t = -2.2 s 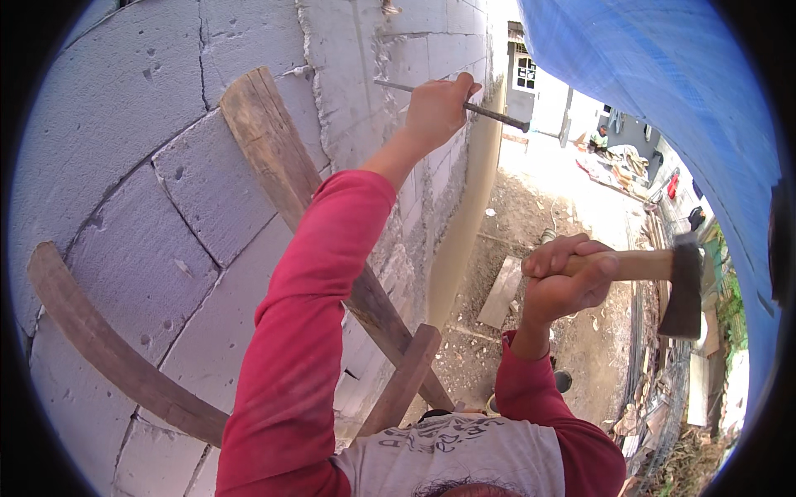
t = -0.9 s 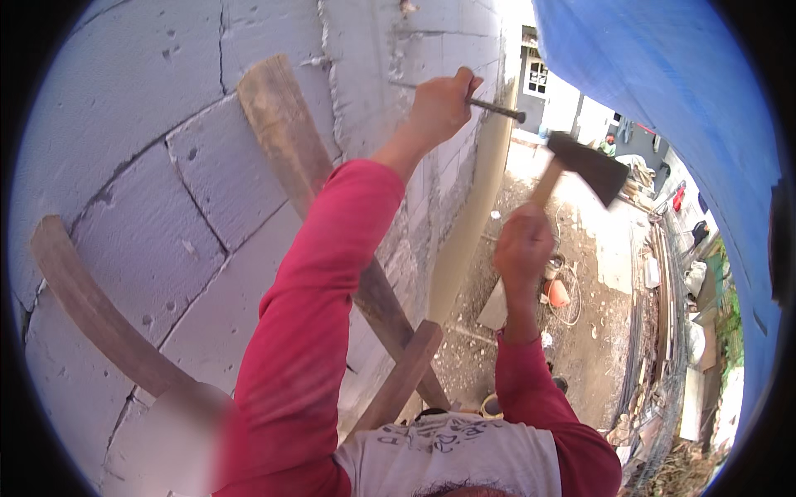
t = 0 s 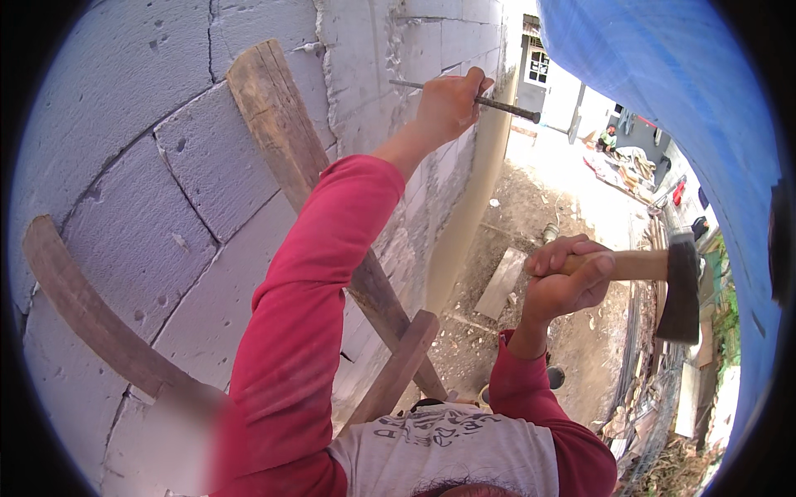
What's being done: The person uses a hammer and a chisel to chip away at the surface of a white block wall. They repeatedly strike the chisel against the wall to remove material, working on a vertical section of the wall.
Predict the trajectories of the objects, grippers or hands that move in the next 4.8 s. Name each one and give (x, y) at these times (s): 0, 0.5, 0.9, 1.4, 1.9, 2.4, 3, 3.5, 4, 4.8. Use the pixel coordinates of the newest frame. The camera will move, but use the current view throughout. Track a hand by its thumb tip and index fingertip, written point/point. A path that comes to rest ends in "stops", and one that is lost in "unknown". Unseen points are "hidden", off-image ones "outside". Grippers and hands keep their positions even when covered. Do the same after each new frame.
long metal chisel: (466, 98) (466, 98) (467, 98) (459, 101) (466, 108) (471, 109) (460, 112) (465, 118) (463, 120) (457, 120)
wooden-handled hatchet hammer: (634, 266) (533, 174) (606, 243) (515, 186) (638, 273) (604, 240) (576, 193) (645, 264) (567, 189) (518, 206)
left hand: (473, 92)/(479, 84) (483, 91)/(475, 88) (481, 88)/(476, 86) (469, 85)/(470, 78) (480, 102)/(480, 99) (473, 104)/(478, 99) (465, 109)/(471, 101) (476, 116)/(481, 109) (470, 117)/(475, 112) (466, 120)/(474, 113)
right hand: (613, 265)/(582, 247) (533, 207)/(516, 219) (552, 222)/(528, 225) (507, 214)/(500, 221) (620, 275)/(587, 253) (557, 226)/(537, 221) (561, 213)/(535, 222) (633, 266)/(599, 248) (556, 216)/(530, 229) (513, 226)/(498, 242)

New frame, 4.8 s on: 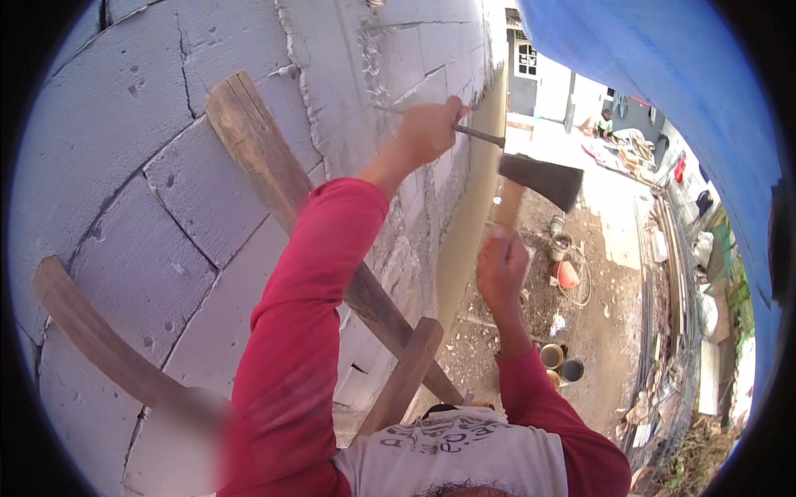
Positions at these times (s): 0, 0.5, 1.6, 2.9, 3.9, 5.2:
long metal chisel: (442, 123) (441, 95) (439, 80) (441, 75) (437, 51) (447, 61)
wooden-handled hatchet hammer: (510, 204) (619, 221) (644, 215) (530, 151) (698, 212) (593, 160)
left hand: (450, 122)/(457, 114) (451, 91)/(459, 80) (449, 76)/(457, 66) (448, 69)/(455, 60) (445, 45)/(449, 34) (472, 50)/(466, 50)
right hand: (506, 225)/(493, 242) (603, 230)/(565, 239) (629, 223)/(587, 212) (516, 166)/(500, 181) (683, 209)/(643, 190) (567, 170)/(538, 201)

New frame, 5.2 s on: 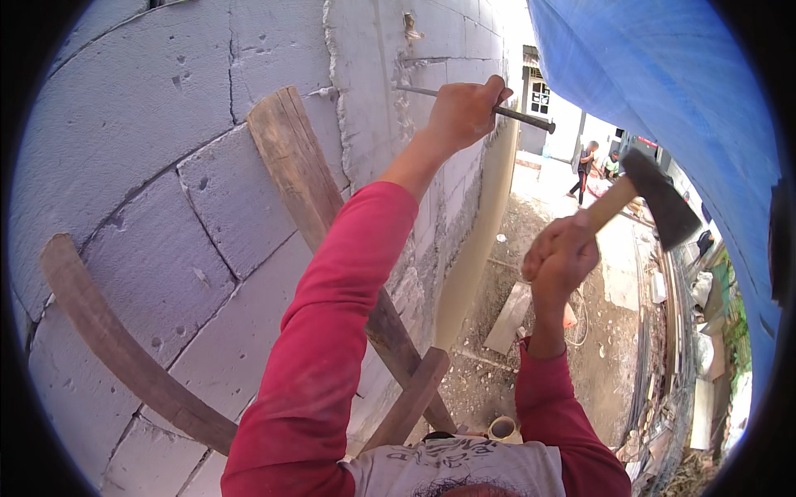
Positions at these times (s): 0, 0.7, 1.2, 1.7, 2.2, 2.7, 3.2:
long metal chisel: (478, 104) (471, 99) (472, 109) (502, 184) (512, 212) (486, 156) (196, 28)
wooden-handled hatchet hammer: (606, 207) (708, 285) (565, 215) (616, 229) (625, 270) (519, 314) (426, 266)
left hand: (502, 96)/(496, 95) (477, 99)/(488, 86) (488, 104)/(493, 98) (535, 206)/(529, 192) (535, 239)/(531, 233) (540, 182)/(531, 169) (193, 33)/(200, 17)
right hand: (582, 217)/(553, 244) (704, 289)/(667, 251) (539, 229)/(523, 243) (576, 215)/(569, 218) (586, 252)/(584, 259) (497, 319)/(498, 325) (434, 269)/(432, 260)

